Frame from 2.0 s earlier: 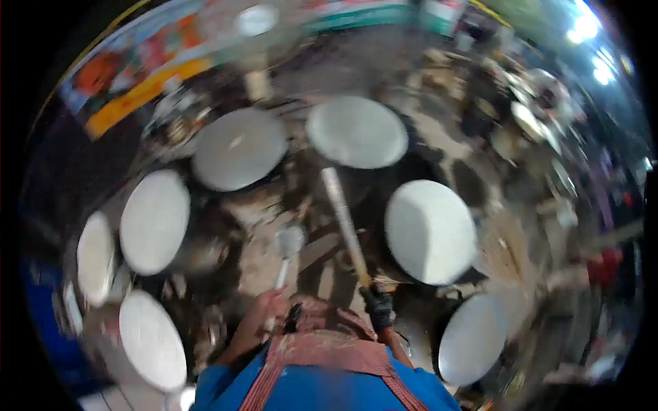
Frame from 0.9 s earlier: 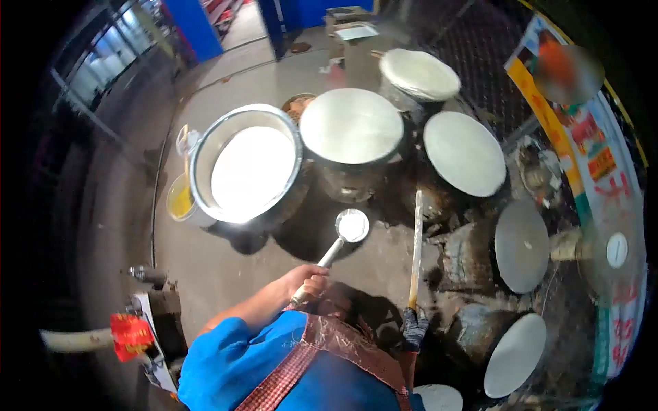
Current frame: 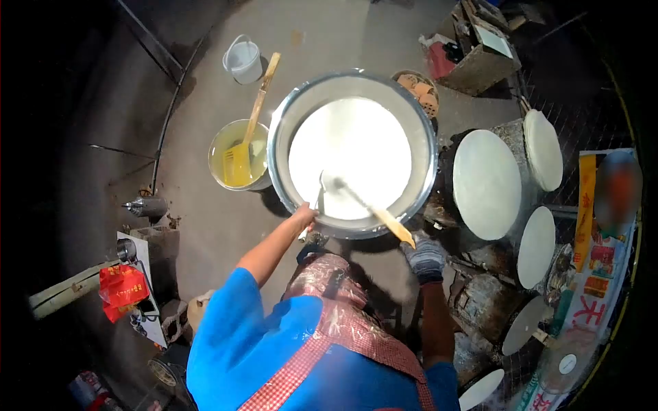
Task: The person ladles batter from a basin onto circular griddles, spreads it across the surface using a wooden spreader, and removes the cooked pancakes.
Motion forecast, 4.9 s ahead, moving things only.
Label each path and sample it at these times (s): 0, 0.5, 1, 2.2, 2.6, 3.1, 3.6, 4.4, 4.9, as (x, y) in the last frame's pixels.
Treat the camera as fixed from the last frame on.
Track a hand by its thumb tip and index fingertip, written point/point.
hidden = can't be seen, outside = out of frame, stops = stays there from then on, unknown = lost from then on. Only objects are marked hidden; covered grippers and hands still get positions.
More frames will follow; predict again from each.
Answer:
metal ladle with white handle: (316, 200) (340, 203) (480, 37) (459, 335) outside outside outside outside outside
long wooden spreader: (377, 213) (376, 230) (523, 151) (426, 353) (325, 408) outside outside outside outside
left hand: (317, 213)/(315, 208) (339, 212)/(331, 217) (437, 168)/(423, 63) (441, 329)/(442, 333) outside outside outside outside outside
right hand: (404, 242)/(414, 238) (392, 266)/(401, 267) (501, 251)/(517, 239) (375, 377)/(374, 374) (277, 407)/(272, 405) outside/(262, 406) outside outside outside/(285, 408)

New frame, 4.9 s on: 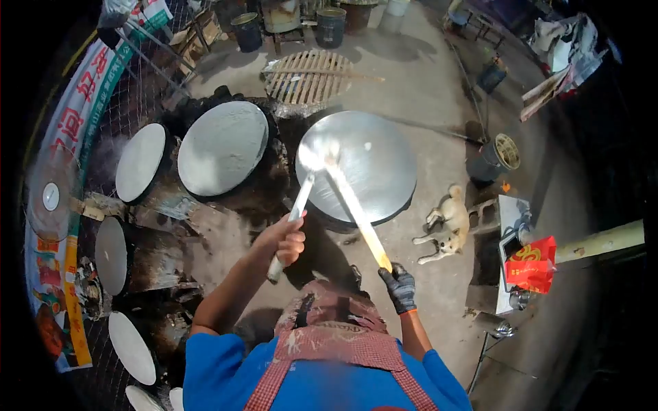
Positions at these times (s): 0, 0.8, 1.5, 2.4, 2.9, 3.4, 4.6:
metal ladle with white handle: (303, 195) (358, 143) (305, 154) (281, 213) (269, 240) (266, 263) (268, 291)
long wooden spreader: (358, 214) (404, 173) (372, 143) (361, 156) (361, 166) (373, 127) (348, 133)
left hand: (299, 221)/(302, 224) (349, 166)/(349, 145) (300, 188)/(294, 166) (282, 255)/(272, 234) (282, 277)/(266, 260) (287, 292)/(271, 279) (293, 310)/(271, 302)
right hand: (382, 272)/(387, 269) (418, 224)/(423, 208) (382, 181)/(386, 179) (374, 198)/(374, 193) (397, 198)/(395, 188) (401, 155)/(397, 154) (396, 158)/(389, 155)

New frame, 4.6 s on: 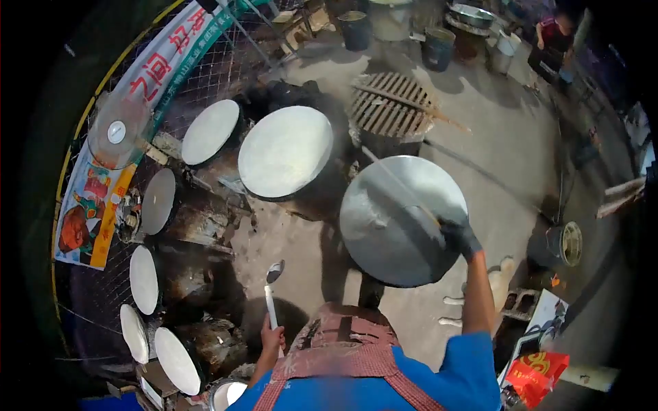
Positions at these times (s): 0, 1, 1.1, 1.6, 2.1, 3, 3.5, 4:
metal ladle with white handle: (270, 303) (254, 295) (250, 294) (245, 302) (256, 304) (289, 310) (270, 300) (272, 300)
long wooden spreader: (403, 188) (413, 280) (376, 271) (346, 277) (397, 281) (457, 219) (420, 261) (408, 271)
left hand: (283, 329)/(269, 312) (256, 320)/(251, 304) (253, 320)/(248, 303) (245, 329)/(245, 312) (252, 327)/(258, 315) (288, 330)/(281, 337) (270, 322)/(265, 328) (268, 320)/(274, 311)
right hand: (442, 233)/(437, 226) (404, 336)/(414, 327) (377, 326)/(388, 317) (348, 317)/(356, 311) (390, 321)/(404, 312) (457, 268)/(455, 270) (411, 305)/(414, 300) (406, 307)/(411, 299)

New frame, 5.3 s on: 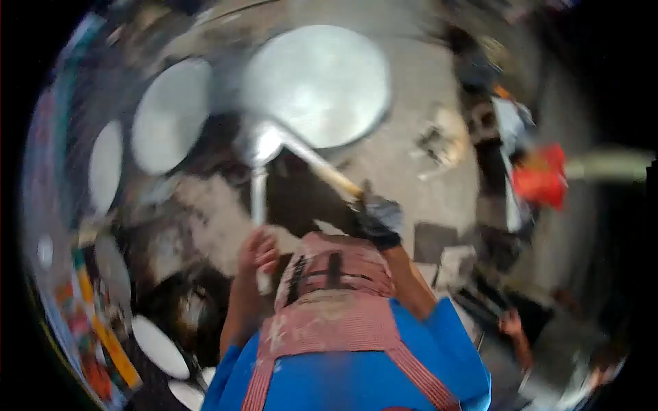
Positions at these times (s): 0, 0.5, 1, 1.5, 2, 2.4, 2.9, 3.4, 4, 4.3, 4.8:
metal ladle with white handle: (259, 195) (249, 216) (216, 257) (268, 362) (255, 376) (199, 357) (178, 352) (246, 378) (285, 395) (290, 394) (310, 395)
long wooden spreader: (314, 160) (401, 126) (252, 128) (187, 306) (173, 312) (119, 265) (127, 281) (180, 343) (214, 343) (221, 355) (272, 385)
left hand: (259, 226)/(260, 247) (238, 247)/(256, 232) (227, 273)/(233, 265) (279, 358)/(272, 354) (268, 374)/(268, 375) (210, 356)/(211, 359) (184, 350)/(182, 351) (243, 372)/(244, 371) (284, 392)/(282, 390) (289, 391)/(286, 389) (308, 391)/(304, 389)
right hand: (363, 204)/(370, 185) (401, 190)/(415, 182) (303, 167)/(308, 167) (212, 272)/(213, 270) (196, 289)/(197, 286) (130, 247)/(133, 244) (140, 264)/(142, 258) (173, 318)/(168, 312) (185, 321)/(179, 320) (195, 332)/(190, 332) (231, 376)/(233, 381)

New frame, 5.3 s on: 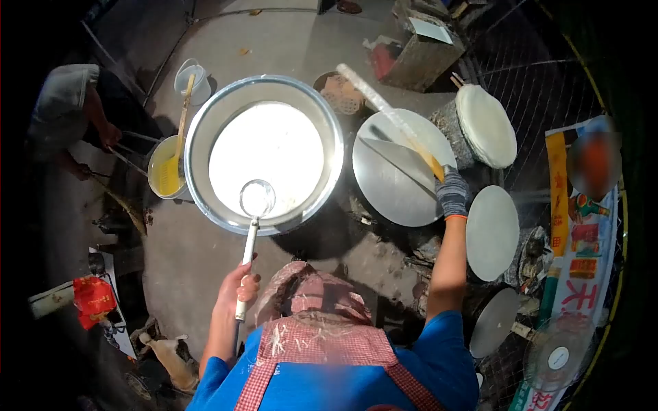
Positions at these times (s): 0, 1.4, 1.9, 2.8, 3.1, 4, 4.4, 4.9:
metal ladle with white handle: (250, 242) (402, 184) (392, 184) (325, 217) (308, 253) (235, 207) (248, 211) (247, 209)
long wooden spreader: (392, 118) (433, 204) (421, 195) (411, 195) (391, 225) (367, 141) (347, 168) (420, 195)
left hand: (246, 265)/(255, 254) (405, 205)/(400, 200) (402, 204)/(396, 199) (316, 247)/(319, 241) (303, 270)/(312, 264) (226, 232)/(239, 222) (234, 231)/(248, 224) (234, 233)/(240, 232)
right hand: (438, 178)/(444, 169) (430, 255)/(433, 248) (430, 248)/(434, 235) (409, 247)/(414, 237) (402, 269)/(405, 258) (344, 182)/(343, 184) (359, 213)/(363, 202) (385, 218)/(384, 222)

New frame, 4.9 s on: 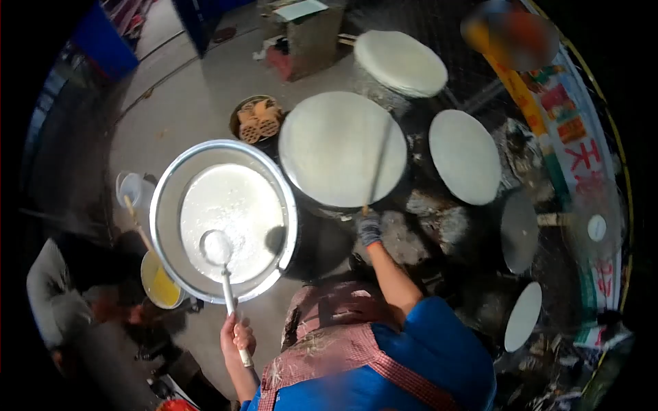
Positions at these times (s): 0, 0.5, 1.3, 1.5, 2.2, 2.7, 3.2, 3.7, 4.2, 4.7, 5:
metal ladle with white handle: (228, 291) (237, 306) (362, 284) (372, 281) (424, 312) (483, 379) (479, 397) (485, 388) (504, 380) (493, 357) (486, 358)
long wooden spreader: (374, 170) (224, 145) (446, 214) (448, 237) (489, 319) (457, 405) (458, 404) (463, 399) (464, 397) (466, 399) (455, 387)
left hand: (232, 316)/(235, 313) (243, 332)/(247, 318) (345, 309)/(354, 326) (351, 305)/(366, 302) (410, 319)/(414, 319) (473, 382)/(473, 381) (467, 405)/(472, 399) (476, 395)/(478, 391) (501, 378)/(496, 383) (491, 356)/(488, 359) (482, 358)/(481, 360)
right hand: (355, 211)/(357, 214) (262, 210)/(262, 210) (436, 279)/(429, 276) (423, 297)/(419, 294) (450, 363)/(450, 356) outside outside (438, 408)/(439, 409) (439, 406)/(438, 407) (440, 409)/(442, 410) (427, 402)/(427, 401)

